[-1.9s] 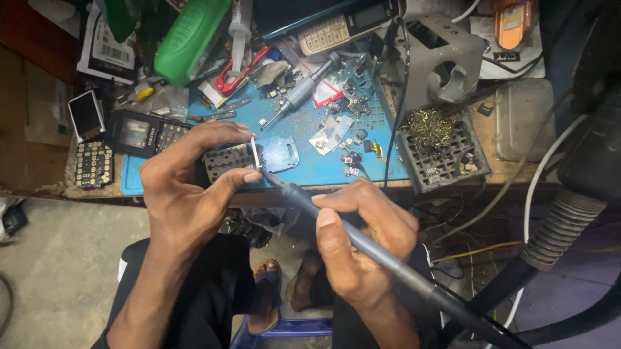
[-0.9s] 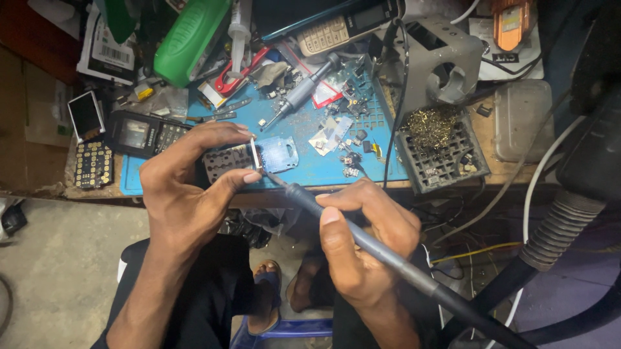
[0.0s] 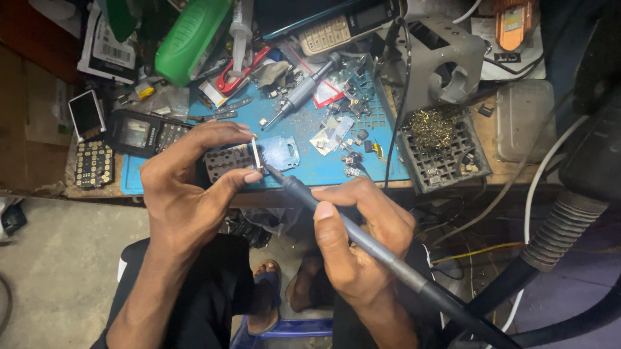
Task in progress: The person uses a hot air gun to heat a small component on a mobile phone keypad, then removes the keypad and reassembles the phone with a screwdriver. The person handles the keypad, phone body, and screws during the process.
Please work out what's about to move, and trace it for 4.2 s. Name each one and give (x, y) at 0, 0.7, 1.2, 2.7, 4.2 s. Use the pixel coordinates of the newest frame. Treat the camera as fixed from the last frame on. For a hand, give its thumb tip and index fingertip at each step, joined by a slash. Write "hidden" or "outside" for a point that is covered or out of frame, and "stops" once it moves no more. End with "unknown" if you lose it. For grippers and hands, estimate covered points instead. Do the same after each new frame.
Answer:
grey soldering iron: (373, 246) (363, 243) (379, 243) (493, 161) (493, 164)
right hand: (323, 204)/(324, 196) (316, 199)/(317, 189) (334, 198)/(342, 184) (446, 97)/(480, 73) (261, 69)/(269, 50)

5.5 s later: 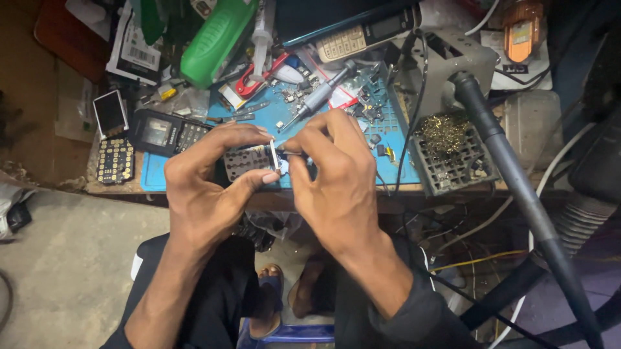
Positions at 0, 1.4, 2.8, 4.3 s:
small flat metal blade: (290, 153) (297, 150) (314, 152) (315, 158)
right hand: (296, 157)/(292, 145) (301, 155)/(306, 137) (306, 157)/(321, 141) (305, 165)/(315, 144)

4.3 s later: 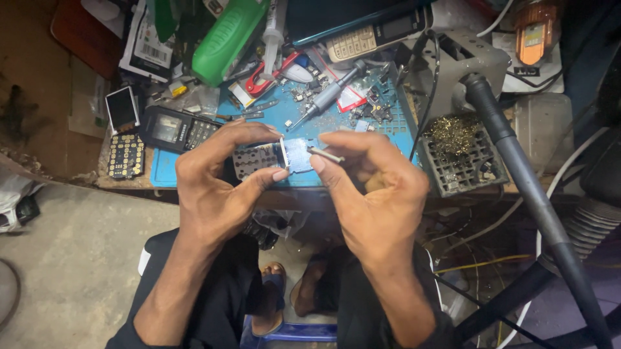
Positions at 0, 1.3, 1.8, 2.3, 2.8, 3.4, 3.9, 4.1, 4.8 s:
phone circuit board with white-backed screen: (278, 158) (278, 157) (277, 156) (276, 159) (270, 164) stops
small flat metal blade: (326, 155) (293, 164) (291, 165) (292, 164) (286, 162) stops
left hand: (287, 173)/(272, 138) (285, 173)/(272, 139) (284, 171)/(271, 133) (265, 175)/(252, 137) (281, 173)/(272, 153) (278, 175)/(267, 162) (278, 175)/(263, 163) (277, 175)/(269, 160) (278, 177)/(273, 161)
right hand: (316, 162)/(327, 141) (305, 175)/(293, 156) (305, 171)/(292, 157) (305, 171)/(291, 158) (305, 173)/(288, 159) (304, 174)/(288, 159) (304, 175)/(288, 158) (302, 173)/(286, 157) (301, 166)/(290, 147)

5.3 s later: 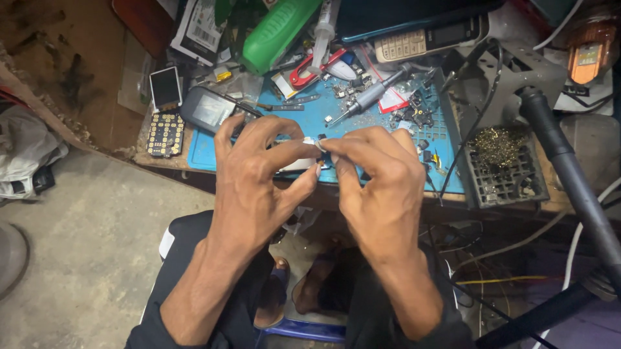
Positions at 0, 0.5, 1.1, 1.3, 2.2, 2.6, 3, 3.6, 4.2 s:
left hand: (317, 171)/(313, 151) (317, 173)/(315, 158) (315, 176)/(316, 163) (314, 173)/(315, 163) (314, 176)/(315, 163) (312, 175)/(312, 160) (312, 177)/(314, 160) (313, 178)/(317, 161) (306, 178)/(311, 163)
right hand: (338, 157)/(329, 141) (342, 156)/(329, 145) (342, 157)/(326, 142) (342, 157)/(327, 143) (343, 164)/(328, 152) (334, 166)/(327, 155) (330, 167)/(326, 157) (325, 170)/(327, 161) (323, 170)/(323, 161)

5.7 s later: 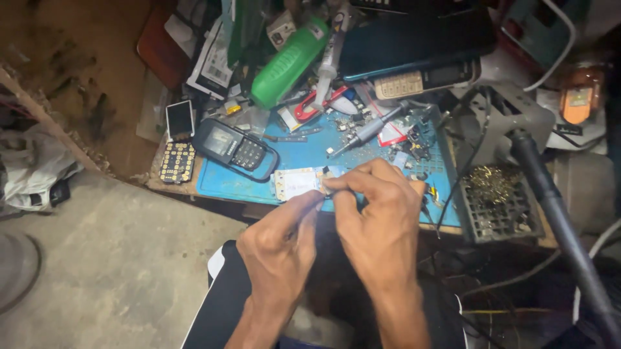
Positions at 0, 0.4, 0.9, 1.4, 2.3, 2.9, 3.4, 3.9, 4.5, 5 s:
small flat metal blade: (325, 186) (325, 186) (324, 189) (324, 186) (321, 182) (321, 181) (321, 179) (321, 180) (341, 162) (320, 181)
right hand: (342, 191)/(332, 182) (331, 201)/(330, 180) (336, 198)/(331, 179) (334, 193)/(331, 178) (332, 188)/(325, 172) (333, 187)/(326, 171) (333, 186)/(328, 172) (333, 188)/(328, 173) (350, 175)/(348, 156) (331, 186)/(324, 172)

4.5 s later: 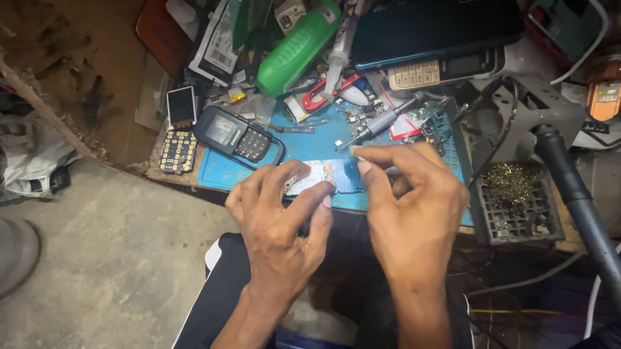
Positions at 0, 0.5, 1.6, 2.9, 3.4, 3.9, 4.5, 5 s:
small flat metal blade: (354, 155) (331, 175) (338, 168) (332, 178) (331, 173) (331, 178) (331, 176) (330, 172)
right hand: (364, 169)/(363, 149) (343, 181)/(336, 166) (352, 178)/(345, 162) (342, 185)/(337, 170) (340, 181)/(339, 166) (334, 184)/(338, 169) (338, 177)/(346, 171) (340, 171)/(347, 164)

